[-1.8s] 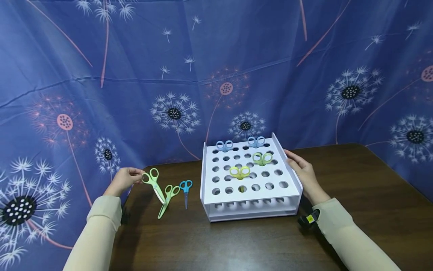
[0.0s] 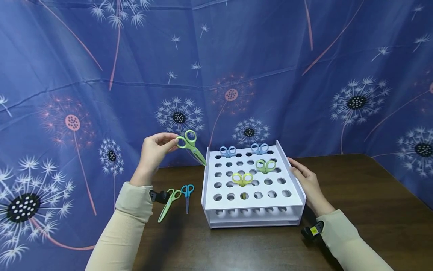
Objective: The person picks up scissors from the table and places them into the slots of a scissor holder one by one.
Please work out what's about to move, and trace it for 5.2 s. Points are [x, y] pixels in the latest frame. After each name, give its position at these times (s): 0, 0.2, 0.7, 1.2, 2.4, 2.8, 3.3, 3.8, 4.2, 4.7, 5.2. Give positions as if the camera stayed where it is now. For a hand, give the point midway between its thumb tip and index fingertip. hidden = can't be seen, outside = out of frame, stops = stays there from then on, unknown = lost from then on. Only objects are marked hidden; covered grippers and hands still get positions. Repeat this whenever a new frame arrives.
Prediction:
light green scissors: [193, 148] [199, 147] [213, 150] [219, 152] [222, 159] [224, 161] [227, 164] [228, 168] stops
left hand: [180, 138] [186, 137] [203, 140] [210, 143] [215, 151] [218, 153] [222, 159] [224, 163] stops

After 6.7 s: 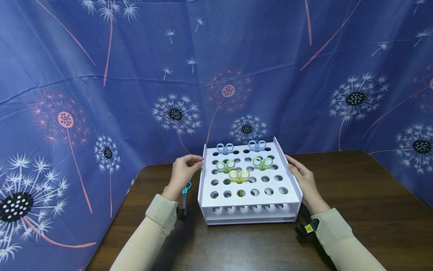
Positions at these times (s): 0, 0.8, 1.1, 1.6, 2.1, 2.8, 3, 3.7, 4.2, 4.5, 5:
left hand: [206, 162] [192, 168] [190, 171] [189, 175] [189, 179] [188, 181] [189, 183] [184, 186] stops

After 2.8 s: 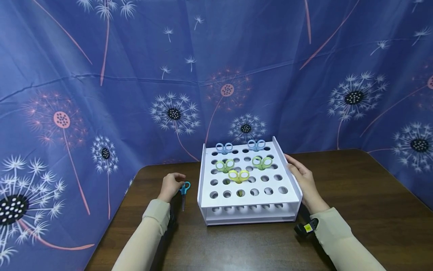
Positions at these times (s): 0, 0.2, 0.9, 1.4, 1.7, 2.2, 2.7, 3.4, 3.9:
teal-handled scissors: [183, 192] [183, 192] [184, 192] [184, 192] [182, 193] [182, 193] [185, 189] [183, 185] [183, 180]
left hand: [187, 181] [188, 183] [183, 186] [182, 185] [181, 187] [181, 185] [184, 181] [181, 175] [180, 171]

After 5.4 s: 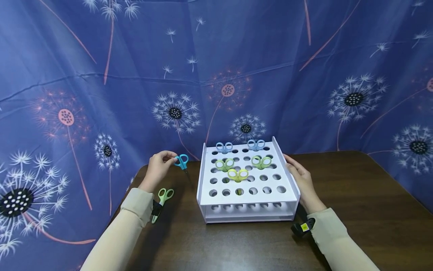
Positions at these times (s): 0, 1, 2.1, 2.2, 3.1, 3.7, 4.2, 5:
teal-handled scissors: [184, 166] [180, 158] [192, 145] [193, 145] [209, 143] [229, 147] [241, 150] [258, 152]
left hand: [180, 158] [176, 150] [186, 134] [187, 134] [204, 134] [224, 137] [237, 140] [255, 143]

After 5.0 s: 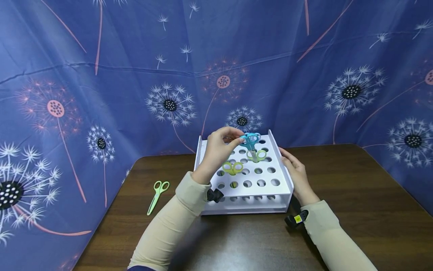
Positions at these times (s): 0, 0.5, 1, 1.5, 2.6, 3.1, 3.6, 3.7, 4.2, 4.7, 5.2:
teal-handled scissors: [252, 146] [263, 149] [268, 153] [269, 158] [272, 164] [272, 165] stops
left hand: [249, 137] [261, 141] [268, 144] [269, 149] [273, 157] [274, 159] [274, 161] [274, 161] [274, 164] stops

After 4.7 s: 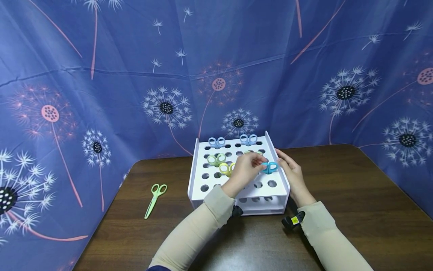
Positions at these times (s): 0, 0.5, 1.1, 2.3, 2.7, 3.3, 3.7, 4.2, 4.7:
left hand: [271, 165] [272, 165] [272, 165] [257, 160] [249, 160] [236, 159] [226, 158] [215, 159] [205, 157]

